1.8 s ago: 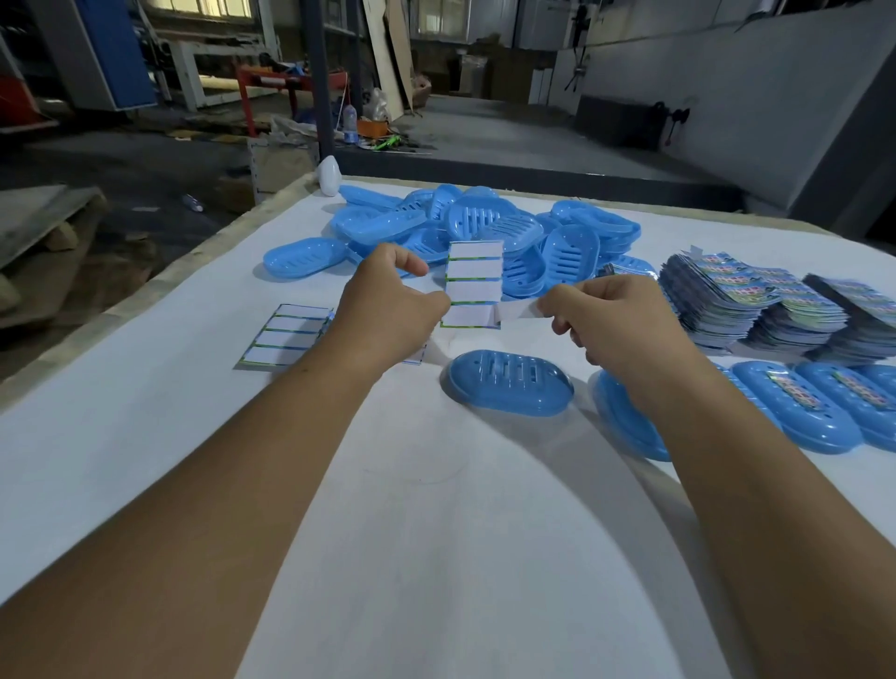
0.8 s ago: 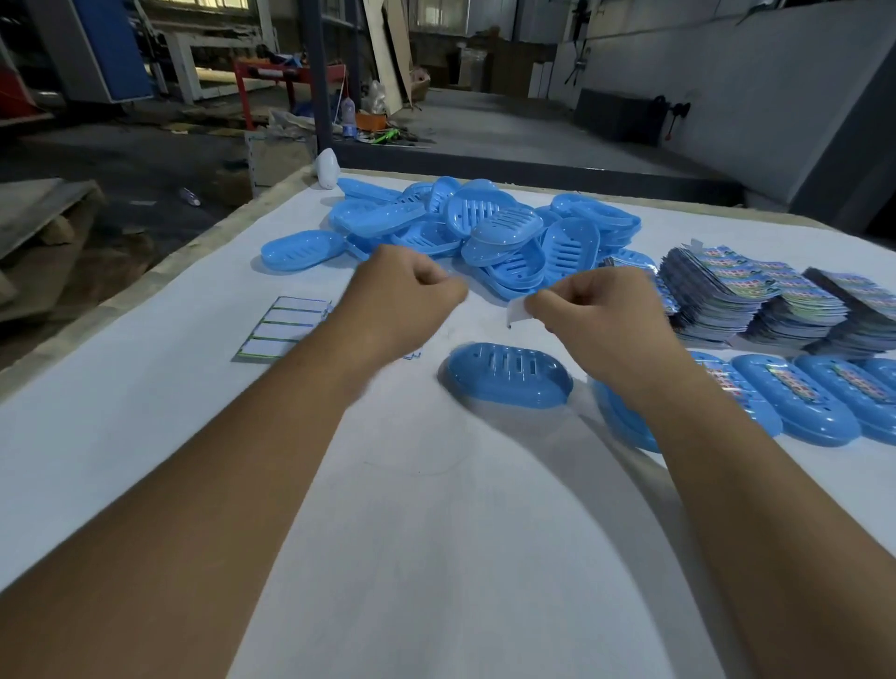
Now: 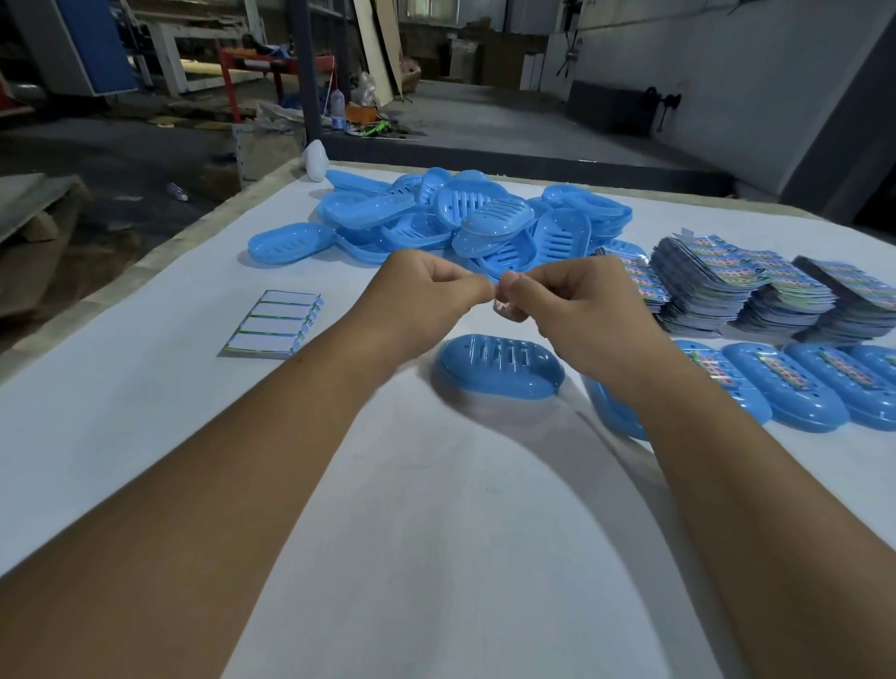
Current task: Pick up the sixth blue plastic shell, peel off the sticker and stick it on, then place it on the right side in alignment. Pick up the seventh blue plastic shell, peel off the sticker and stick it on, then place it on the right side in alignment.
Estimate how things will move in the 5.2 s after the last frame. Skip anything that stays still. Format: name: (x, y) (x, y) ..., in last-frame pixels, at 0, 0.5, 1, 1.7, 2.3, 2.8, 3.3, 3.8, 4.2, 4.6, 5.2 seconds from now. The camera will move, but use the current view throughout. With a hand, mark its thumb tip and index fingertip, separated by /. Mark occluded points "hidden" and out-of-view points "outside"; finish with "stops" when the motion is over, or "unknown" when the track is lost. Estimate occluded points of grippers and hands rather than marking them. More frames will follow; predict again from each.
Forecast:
blue plastic shell: (500, 365) (500, 365) (500, 365) (502, 373) (505, 375) (506, 376) (501, 368) (538, 402) (578, 412) (622, 421) (615, 406)
small colorful sticker: (500, 300) (498, 288) (504, 336) (503, 350) stops
left hand: (496, 281)/(489, 304) (479, 268)/(471, 292) (506, 327)/(480, 343) (504, 347)/(477, 352) (504, 342)/(486, 344) (499, 335)/(460, 337) (464, 282)/(441, 299) (468, 290)/(445, 305) (463, 297)/(443, 315) (457, 302)/(438, 320) (358, 254)/(377, 254)
right hand: (503, 274)/(500, 306) (519, 286)/(539, 317) (512, 325)/(561, 345) (503, 341)/(545, 358) (503, 343)/(540, 361) (504, 343)/(551, 366) (501, 326)/(519, 318) (481, 376)/(512, 350) (523, 370)/(549, 340) (552, 367)/(523, 329) (546, 328)/(536, 317)

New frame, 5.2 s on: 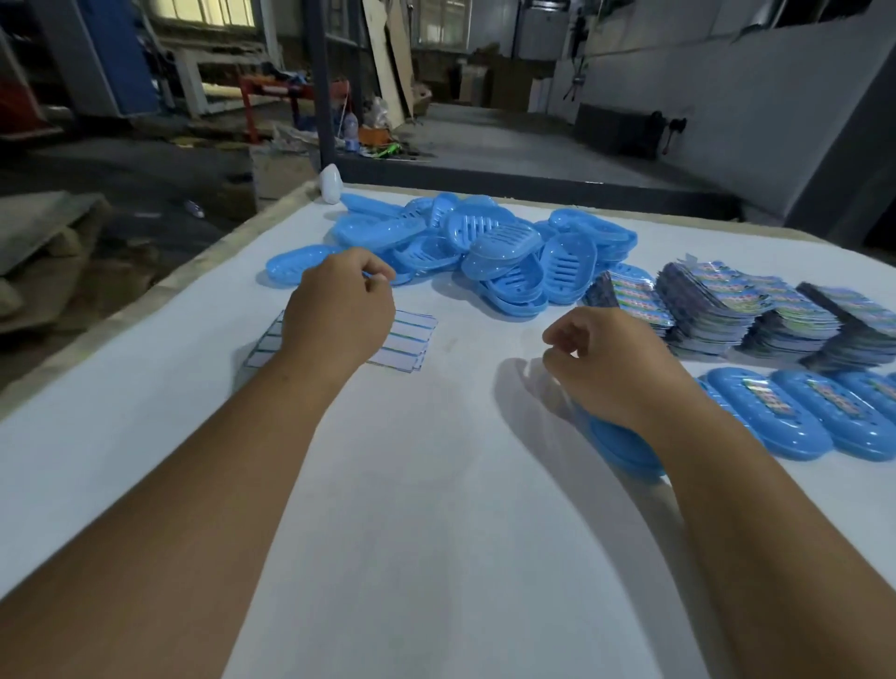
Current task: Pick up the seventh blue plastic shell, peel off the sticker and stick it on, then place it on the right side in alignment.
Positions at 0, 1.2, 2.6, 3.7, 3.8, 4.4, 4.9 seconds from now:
blue plastic shell: (501, 249) (514, 231) (480, 385) stops
colorful sticker sheet: hidden hidden (615, 284) (519, 341) (519, 341) (521, 361) (491, 353)
small colorful sticker: hidden hidden hidden (513, 327) (513, 327) (520, 343) (489, 332)
left hand: (372, 278)/(389, 277) (515, 244)/(483, 209) (495, 307)/(491, 337) (473, 289)/(479, 310) (476, 289)/(480, 314) (498, 301)/(499, 319) (452, 297)/(444, 329)
right hand: (552, 351)/(543, 340) (566, 327)/(561, 324) (641, 282)/(627, 293) (528, 296)/(552, 294) (525, 299)/(544, 298) (520, 306)/(523, 334) (537, 295)/(542, 318)

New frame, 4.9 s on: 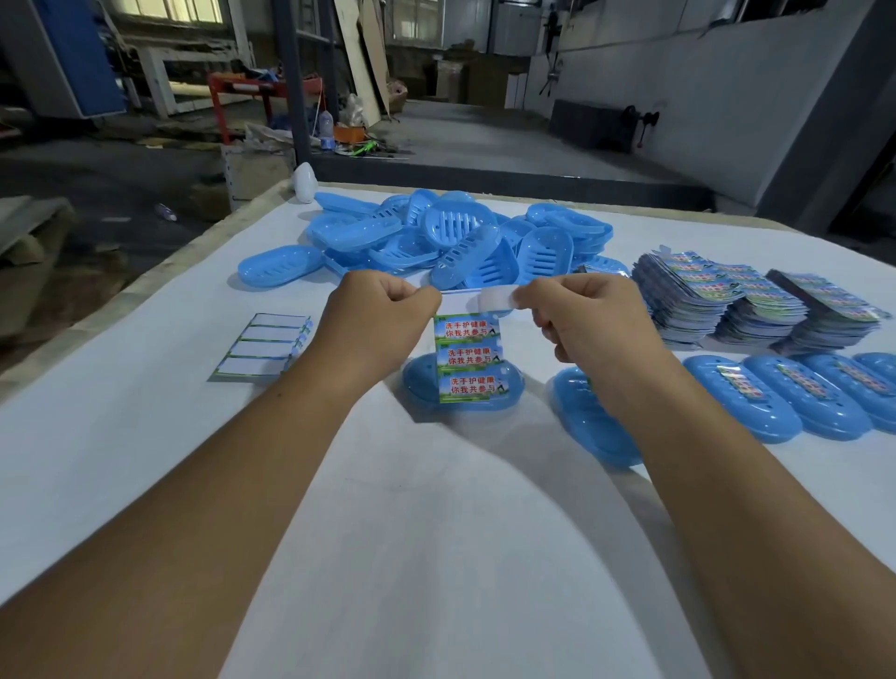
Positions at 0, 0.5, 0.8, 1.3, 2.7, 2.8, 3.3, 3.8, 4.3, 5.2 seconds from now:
colorful sticker sheet: (469, 350) (363, 373) (351, 379) (364, 400) stops
small colorful sticker: (497, 300) (508, 293) (499, 299) (482, 331) (480, 324) (477, 335) (466, 361) stops
small colorful sticker: (468, 329) (369, 354) (359, 364) hidden hidden hidden hidden hidden hidden hidden
left hand: (429, 294)/(422, 327) (352, 297)/(322, 314) (333, 319)/(315, 326) (481, 311)/(481, 327) (463, 308)/(447, 328) (462, 317)/(446, 337) (450, 348)/(423, 364) (455, 352)/(421, 367) (456, 356)/(424, 368) (469, 354)/(419, 346)
right hand: (514, 290)/(519, 313) (524, 292)/(526, 307) (515, 298)/(523, 311) (490, 318)/(495, 341) (511, 312)/(536, 342) (496, 319)/(533, 353) (479, 346)/(506, 365) (477, 352)/(504, 373) (475, 355)/(503, 376) (462, 357)/(505, 367)

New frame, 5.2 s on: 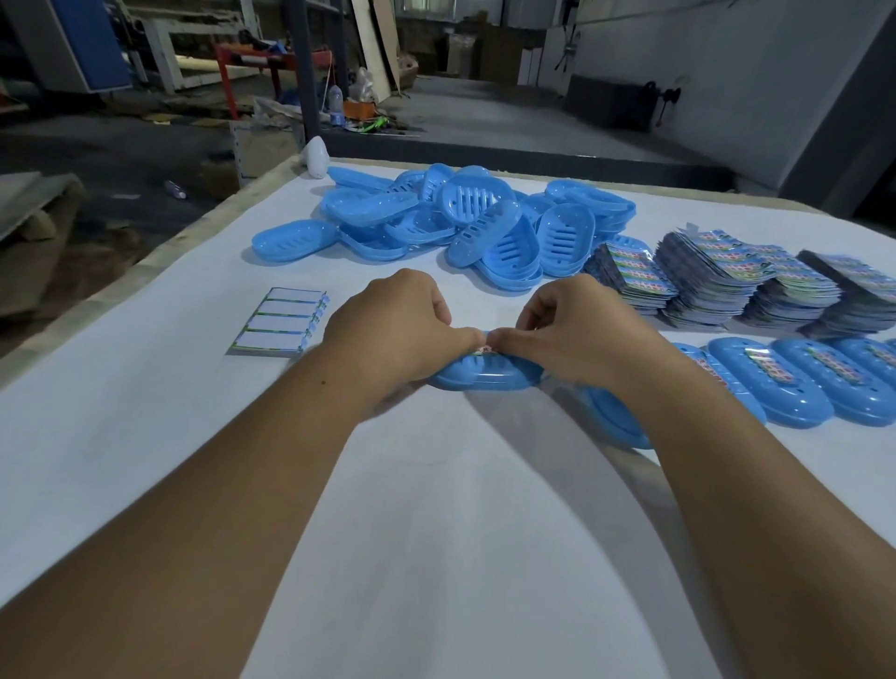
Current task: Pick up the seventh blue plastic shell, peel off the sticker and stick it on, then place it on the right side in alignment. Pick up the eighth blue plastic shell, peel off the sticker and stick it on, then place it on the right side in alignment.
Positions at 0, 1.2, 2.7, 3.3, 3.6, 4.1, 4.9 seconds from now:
blue plastic shell: (484, 368) (583, 412) (618, 411) stops
blue plastic shell: (483, 232) (483, 232) (483, 232) (496, 228) (495, 220) (489, 359) (483, 369)
colorful sticker sheet: (383, 375) (383, 375) (383, 375) (383, 375) (383, 375) (383, 375) (374, 356)
left hand: (489, 331)/(438, 322) (460, 273)/(431, 295) (459, 264)/(456, 272) (508, 247)/(474, 232) (513, 250)/(475, 204) (494, 401)/(490, 298) (405, 346)/(362, 293)
right hand: (483, 335)/(526, 345) (502, 369)/(512, 327) (541, 324)/(524, 314) (532, 319)/(521, 310) (543, 301)/(536, 292) (551, 283)/(545, 273) (545, 284)/(537, 276)

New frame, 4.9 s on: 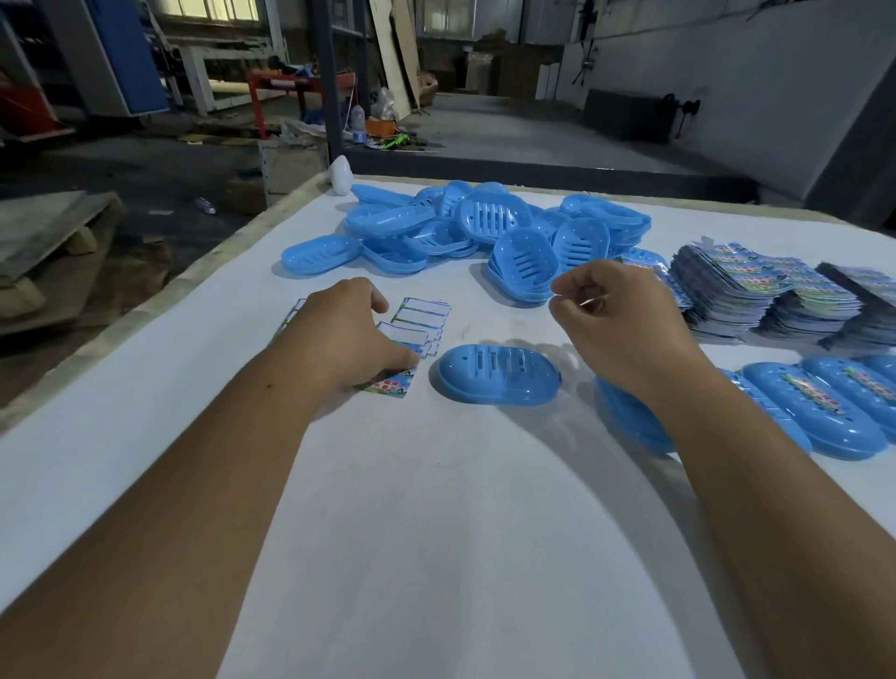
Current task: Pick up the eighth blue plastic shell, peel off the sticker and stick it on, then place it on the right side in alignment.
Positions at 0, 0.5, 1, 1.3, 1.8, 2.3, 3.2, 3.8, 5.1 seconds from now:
colorful sticker sheet: (395, 364) (461, 307) (489, 315) (495, 318) (497, 324) (468, 320) (405, 372) hidden hidden
small colorful sticker: hidden (469, 297) (489, 299) (494, 302) (498, 308) (501, 302) (500, 311) (498, 320) (499, 358)
left hand: (424, 355)/(384, 305) (464, 280)/(438, 252) (459, 283)/(446, 252) (475, 292)/(462, 258) (482, 294)/(468, 261) (435, 291)/(419, 266) (422, 308)/(409, 311) (496, 305)/(499, 322) (493, 341)/(469, 357)
right hand: (559, 296)/(552, 289) (493, 294)/(533, 278) (515, 301)/(552, 285) (491, 301)/(501, 319) (492, 295)/(492, 315) (522, 297)/(523, 323) (515, 302)/(523, 326) (495, 310)/(501, 324) (502, 344)/(540, 362)

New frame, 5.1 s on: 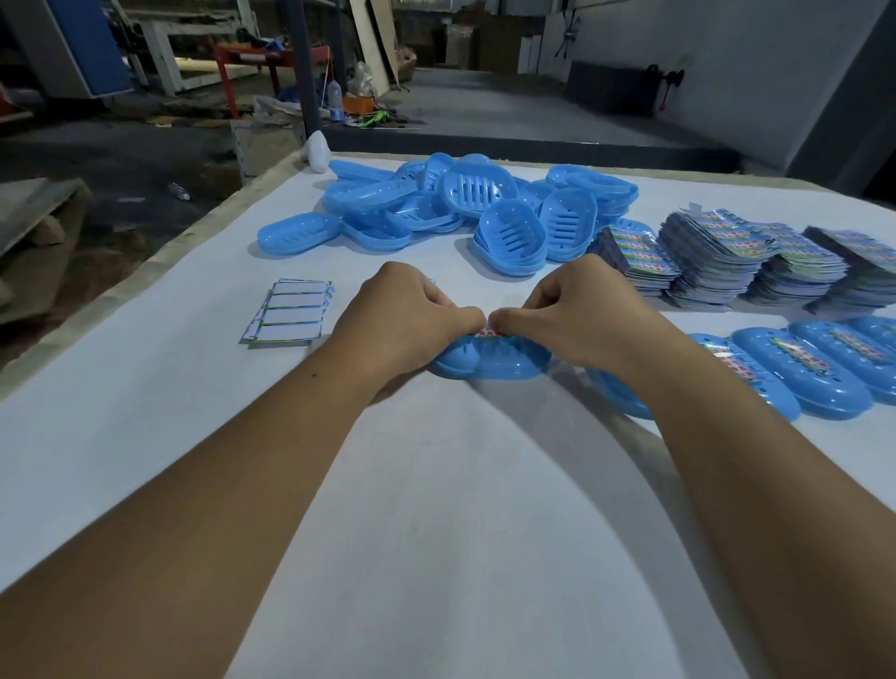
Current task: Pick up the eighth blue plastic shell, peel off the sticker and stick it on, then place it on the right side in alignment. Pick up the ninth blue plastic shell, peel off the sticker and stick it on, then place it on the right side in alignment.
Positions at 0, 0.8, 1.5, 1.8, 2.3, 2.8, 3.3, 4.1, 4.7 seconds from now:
blue plastic shell: (490, 356) (490, 358) (487, 349) (478, 349) (532, 377) (611, 383) (652, 388) (636, 399) (636, 399)
left hand: (480, 315)/(456, 332) (486, 323)/(456, 333) (446, 255)/(428, 275) (448, 257)/(429, 275) (451, 263)/(433, 279) (453, 263)/(434, 281) (451, 266)/(433, 283) (476, 253)/(477, 254) (528, 240)/(530, 247)
right hand: (489, 317)/(529, 335) (489, 322)/(527, 338) (538, 263)/(551, 291) (471, 357)/(451, 301) (480, 346)/(514, 325) (548, 343)/(538, 309) (579, 336)/(554, 303) (526, 299)/(519, 303) (529, 304)/(519, 309)

